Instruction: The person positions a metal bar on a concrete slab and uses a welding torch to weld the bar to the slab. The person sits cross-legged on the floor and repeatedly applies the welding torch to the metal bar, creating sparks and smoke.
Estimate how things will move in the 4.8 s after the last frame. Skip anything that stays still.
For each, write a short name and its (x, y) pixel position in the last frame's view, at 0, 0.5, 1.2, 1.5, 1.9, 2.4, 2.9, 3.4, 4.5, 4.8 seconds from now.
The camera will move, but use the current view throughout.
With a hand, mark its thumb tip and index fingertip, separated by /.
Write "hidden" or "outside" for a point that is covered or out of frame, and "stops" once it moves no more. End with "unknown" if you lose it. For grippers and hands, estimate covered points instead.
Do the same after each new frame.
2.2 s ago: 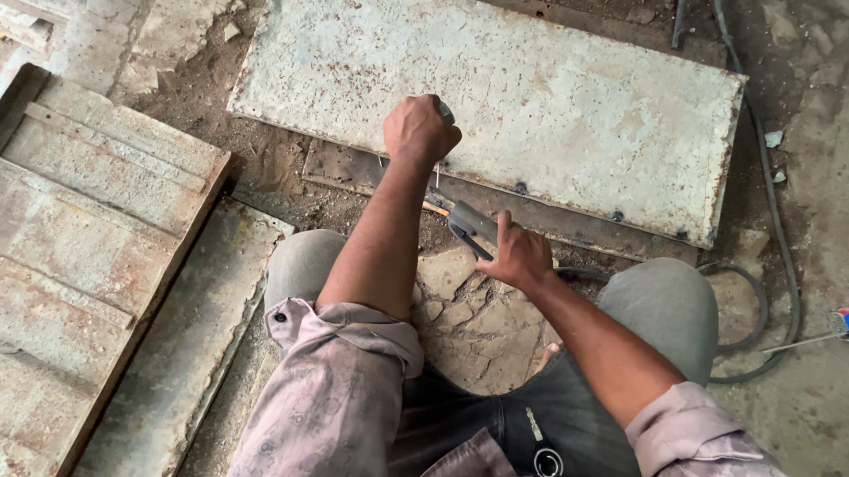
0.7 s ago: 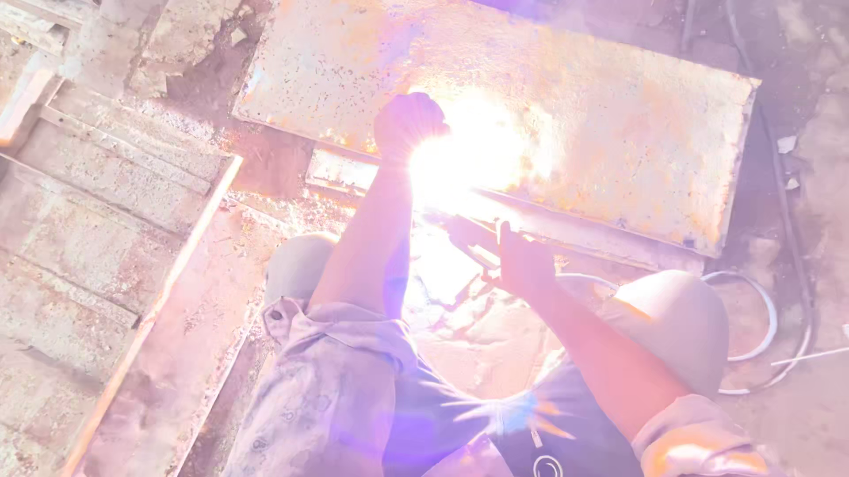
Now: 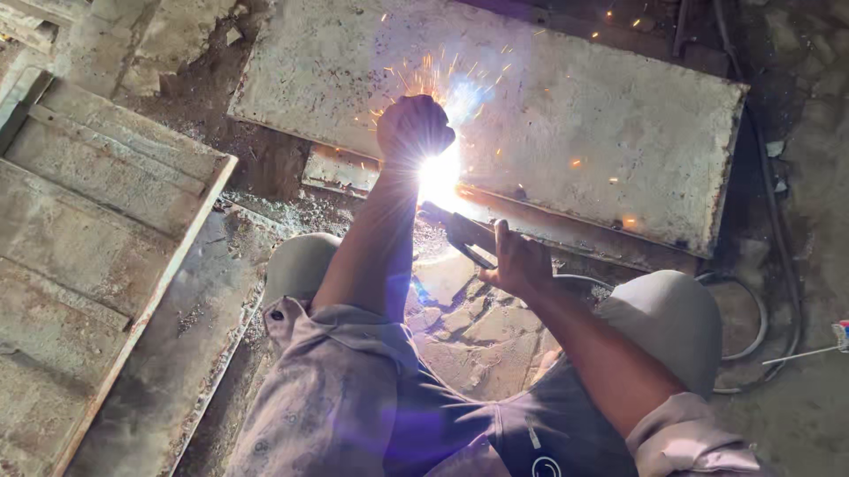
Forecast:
welding electrode holder: (470, 232) (469, 232) (469, 232) (470, 229) (471, 226) (484, 212) (483, 211) (486, 209) (482, 211) (486, 203)
right hand: (478, 277)/(504, 220) (478, 279)/(505, 223) (477, 272)/(501, 227) (476, 275)/(506, 220) (474, 270)/(506, 221) (472, 256)/(512, 216) (472, 256)/(519, 214) (475, 250)/(519, 213) (472, 251)/(511, 218) (474, 243)/(514, 208)

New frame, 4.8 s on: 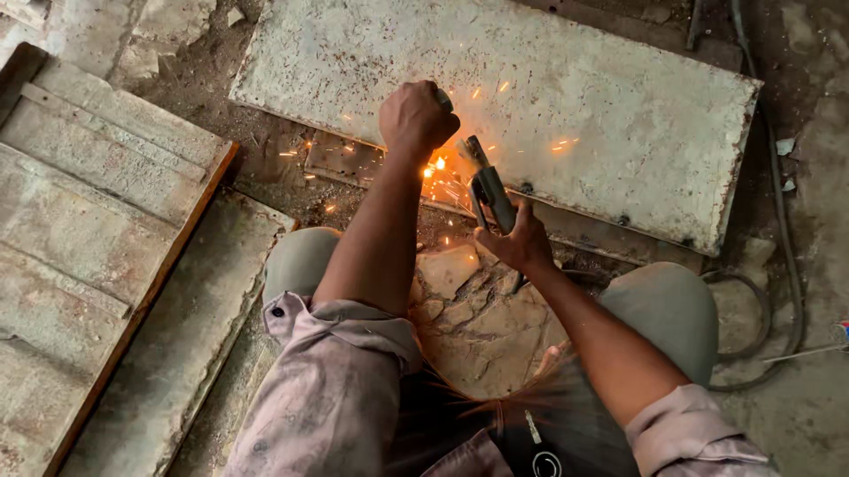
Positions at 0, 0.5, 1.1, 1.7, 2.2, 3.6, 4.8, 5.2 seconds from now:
welding electrode holder: (492, 196) (489, 202) (487, 203) (488, 201) (487, 202) (487, 204) (473, 220) (472, 221)
right hand: (479, 236)/(520, 202) (477, 241)/(519, 209) (476, 242)/(521, 206) (477, 241)/(521, 205) (476, 243)/(518, 208) (475, 245)/(514, 204) (480, 265)/(506, 220) (482, 265)/(505, 218)

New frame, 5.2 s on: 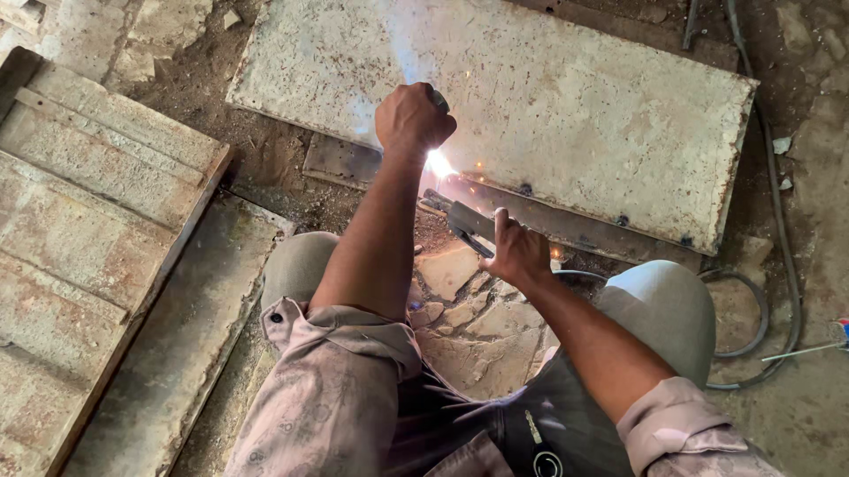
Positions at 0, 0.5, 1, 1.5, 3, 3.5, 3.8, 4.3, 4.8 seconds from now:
welding electrode holder: (471, 223) (470, 225) (527, 214) (488, 209) (407, 252) stops
hexagonal steel chisel bar: (439, 102) (438, 103) (430, 100) (380, 121) hidden hidden hidden hidden hidden
ball-peen hammer: hidden hidden hidden hidden (463, 154) (465, 169) (492, 143) (502, 131) (494, 126)
left hand: (437, 117)/(433, 115) (439, 118)/(432, 111) (435, 112)/(424, 100) (386, 131)/(380, 129) unknown
right hand: (481, 266)/(504, 219) (482, 264)/(502, 220) (542, 250)/(572, 216) (518, 226)/(525, 203) (463, 153)/(470, 178) (458, 170)/(476, 187) (477, 146)/(478, 143) (479, 145)/(483, 152) (483, 127)/(482, 135)

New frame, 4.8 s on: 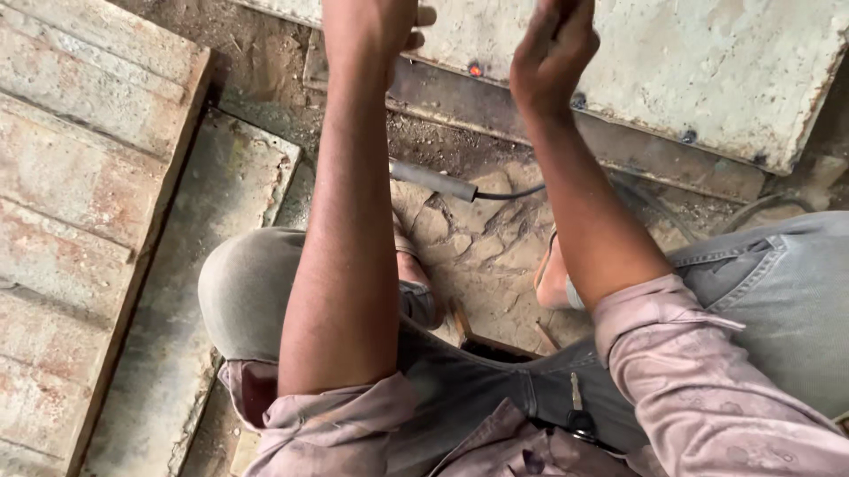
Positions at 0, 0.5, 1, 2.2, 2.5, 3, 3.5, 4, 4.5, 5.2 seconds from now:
welding electrode holder: (432, 180) (432, 180) (432, 180) (504, 156) (497, 160) (507, 148) (505, 145) (505, 145) (505, 143) (509, 148)
hexagonal steel chisel bar: hidden hidden hidden outside (423, 13) outside outside outside stops
ball-peen hammer: (552, 16) (561, 11) (479, 70) hidden hidden hidden hidden hidden hidden hidden
right hand: (540, 18)/(533, 29) (539, 15)/(539, 29) (475, 95)/(492, 108) (509, 171)/(532, 141) (496, 200)/(531, 148) (501, 187)/(534, 136) (500, 189)/(531, 129) (502, 189)/(533, 138) (502, 189)/(534, 131) (503, 188)/(547, 122)

